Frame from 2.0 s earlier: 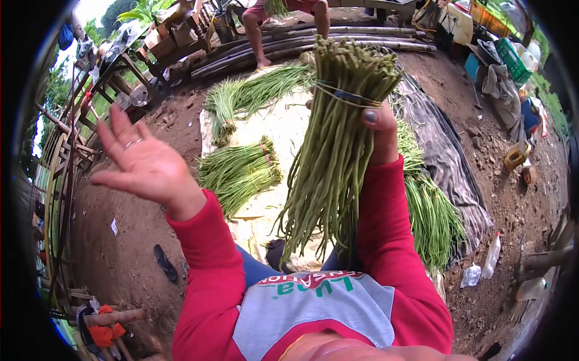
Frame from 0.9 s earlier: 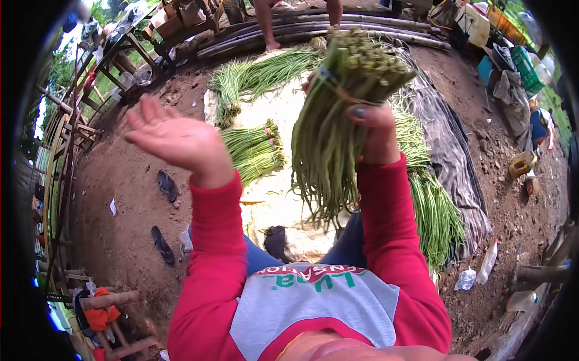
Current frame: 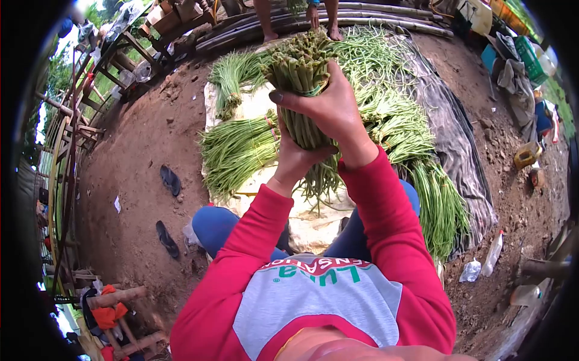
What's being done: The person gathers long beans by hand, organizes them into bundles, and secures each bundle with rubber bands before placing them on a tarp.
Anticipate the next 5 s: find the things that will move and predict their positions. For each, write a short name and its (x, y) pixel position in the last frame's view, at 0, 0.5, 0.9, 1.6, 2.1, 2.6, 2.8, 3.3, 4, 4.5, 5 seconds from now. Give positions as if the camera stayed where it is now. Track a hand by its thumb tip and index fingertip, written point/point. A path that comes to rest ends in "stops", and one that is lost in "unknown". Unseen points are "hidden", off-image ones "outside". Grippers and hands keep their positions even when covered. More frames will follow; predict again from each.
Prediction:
thick bundle of long beans: (306, 108) (298, 103) (245, 197) (242, 195) (256, 189) (257, 189) (252, 187) (254, 191) (239, 200) (220, 214) (232, 202)
blue rubber band: hidden hidden hidden hidden hidden hidden hidden (353, 131) (285, 186) (299, 179) (314, 172)
left hand: (334, 143)/(291, 95) (289, 127)/(247, 94) (247, 211)/(227, 180) (241, 217)/(224, 181) (254, 210)/(239, 172) (257, 209)/(242, 171) (253, 209)/(238, 172) (254, 210)/(241, 173) (238, 219)/(220, 192) (267, 217)/(244, 184) (235, 195)/(235, 189)
right hand: (277, 98)/(307, 64) (327, 75)/(278, 74) (251, 166)/(239, 170) (364, 189)/(363, 187) (357, 187)/(358, 184) (353, 188)/(355, 188) (354, 190)/(356, 188) (328, 150)/(322, 122) (285, 190)/(263, 148) (214, 222)/(216, 198) (322, 165)/(297, 172)

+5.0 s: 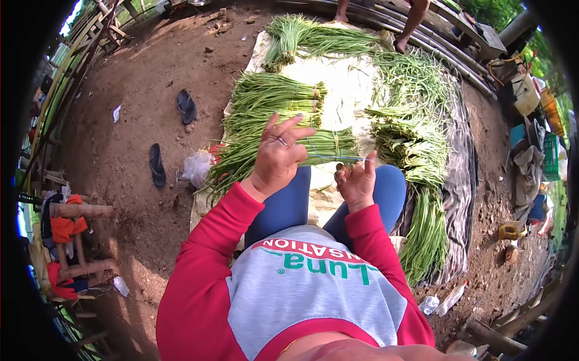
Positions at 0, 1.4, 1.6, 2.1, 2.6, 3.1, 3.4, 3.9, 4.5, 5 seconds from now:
thick bundle of long beans: (294, 149) (351, 108) (379, 102) (381, 104) (377, 114) (374, 88) (317, 65) (278, 107) stops
blue rubber band: (335, 157) (328, 112) (343, 112) (343, 116) (336, 118) (318, 113) (307, 111) (290, 107) stops
left hand: (300, 143)/(304, 137) (356, 133)/(354, 81) (369, 125)/(371, 98) (381, 138)/(366, 90) (366, 105)/(363, 52) (385, 144)/(366, 84) (312, 89)/(293, 51) (281, 133)/(292, 107) (291, 110)/(289, 96) (396, 159)/(399, 152)
right hand: (375, 154)/(348, 149) (389, 68)/(380, 42) (415, 74)/(406, 49) (403, 70)/(423, 41) (429, 88)/(423, 41) (392, 105)/(423, 44) (408, 96)/(424, 70) (447, 132)/(458, 121) (429, 221)/(442, 226) (430, 215)/(435, 216)

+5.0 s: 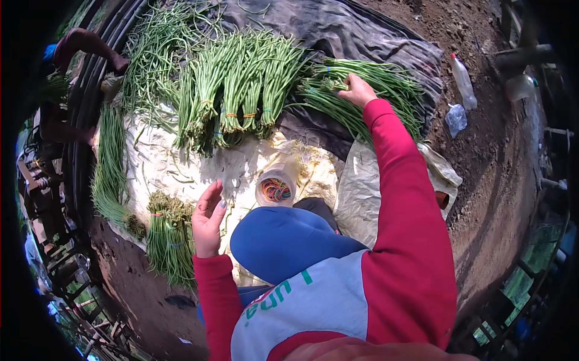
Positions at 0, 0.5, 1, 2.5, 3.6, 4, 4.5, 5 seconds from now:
long bean bundle with orange band: (360, 97) (379, 166) (323, 214) (329, 216) (266, 294) (277, 278) (282, 271) (284, 270)
small handful of long beans: hidden hidden hidden hidden hidden hidden (348, 102) (375, 134)
left hand: (224, 204)/(216, 184) (361, 233)/(330, 166) (352, 217)/(322, 186) (357, 236)/(347, 219) (229, 337)/(221, 322) (224, 315)/(220, 308) (215, 310)/(213, 300) (218, 314)/(218, 304)
right hand: (340, 95)/(346, 84) (379, 183)/(371, 154) (346, 232)/(332, 155) (385, 149)/(383, 129) (238, 321)/(218, 305) (212, 294)/(184, 268) (327, 108)/(329, 95) (364, 131)/(357, 115)

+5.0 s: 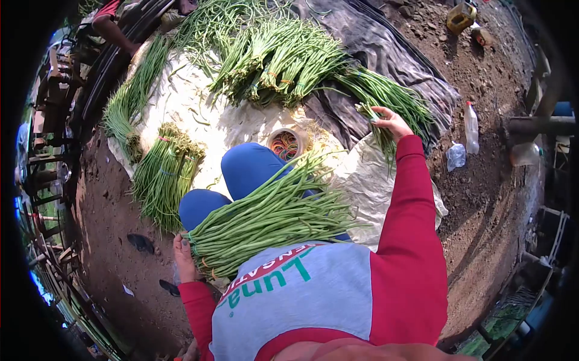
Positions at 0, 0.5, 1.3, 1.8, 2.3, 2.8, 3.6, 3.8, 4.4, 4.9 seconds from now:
long bean bundle with orange band: (262, 226) (248, 236) (229, 250) (155, 270) (119, 291) (194, 244) (198, 227) (200, 227) (197, 229) (188, 239)
small handful of long beans: (382, 128) (245, 166) hidden hidden hidden hidden hidden hidden hidden hidden
pale pink rubber band: hidden hidden hidden hidden hidden hidden hidden (281, 144) (243, 154) hidden
left hand: (182, 240)/(186, 233) (186, 243)/(184, 236) (238, 271)/(225, 254) (176, 262)/(147, 240) (135, 283)/(94, 270) (232, 225)/(207, 196) (230, 216)/(200, 188) (232, 216)/(202, 188) (235, 216)/(199, 187) (238, 220)/(205, 189)
right hand: (374, 122)/(371, 110) (214, 171)/(214, 136) (193, 249)/(188, 235) (126, 276)/(110, 264) (118, 270)/(98, 257) (262, 146)/(263, 143) (275, 149)/(275, 147) (282, 148)/(283, 146) (250, 156)/(232, 123) (231, 223)/(177, 171)

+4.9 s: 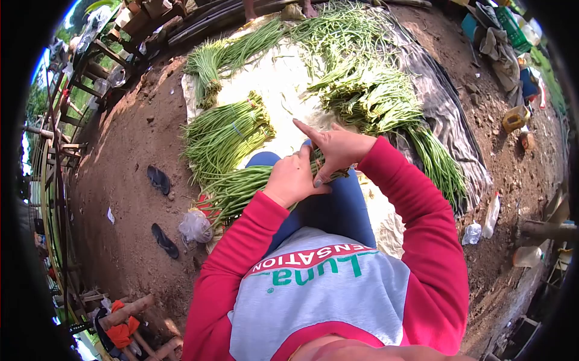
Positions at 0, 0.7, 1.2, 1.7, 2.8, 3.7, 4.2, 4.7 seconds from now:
long bean bundle with orange band: (262, 183) (273, 179) (252, 185) (248, 184) (245, 206) (234, 153) (255, 137) (302, 168)
pale pink rubber band: hidden hidden (293, 166) (318, 168) hidden hidden hidden hidden
left hand: (323, 187)/(308, 149) (311, 190)/(311, 159) (328, 176)/(321, 156) (291, 154)/(292, 159) (289, 211)/(249, 179) (283, 206)/(170, 103) (206, 255)/(105, 201) (426, 7)/outside
right hand: (321, 184)/(299, 120) (341, 170)/(349, 162) (284, 183)/(287, 168) (352, 147)/(334, 147) (293, 140)/(251, 166) (328, 116)/(267, 28) (264, 185)/(235, 70) (251, 195)/(226, 98)

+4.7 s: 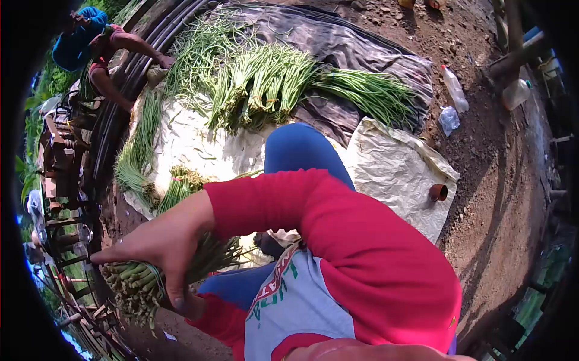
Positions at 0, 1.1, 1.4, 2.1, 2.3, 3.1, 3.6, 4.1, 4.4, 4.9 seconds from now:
long bean bundle with orange band: (167, 275) (135, 231) (145, 235) (164, 267) (166, 275) (206, 269) (205, 271) (207, 270) (206, 271) (215, 288)
pale pink rubber band: hidden hidden hidden hidden (179, 258) (205, 242) (201, 241) (201, 239) (202, 239) (202, 250)
thin dark rubber band: hidden hidden hidden hidden hidden hidden hidden (275, 150) (225, 154) (214, 224)
left hand: (131, 42)/(83, 48) (171, 246)/(127, 231) (202, 236)/(163, 219) (154, 252)/(136, 243) (177, 278)/(143, 284) (223, 272)/(187, 261) (224, 271)/(187, 260) (223, 269)/(187, 259) (224, 270)/(188, 258) (226, 268)/(195, 262)
right hand: (174, 298)/(113, 262) (144, 264)/(109, 215) (148, 269)/(121, 222) (122, 200)/(128, 245) (139, 226)/(151, 255) (273, 159)/(273, 158) (275, 158)/(278, 156) (275, 153)/(274, 147) (226, 162)/(209, 136) (220, 273)/(173, 261)

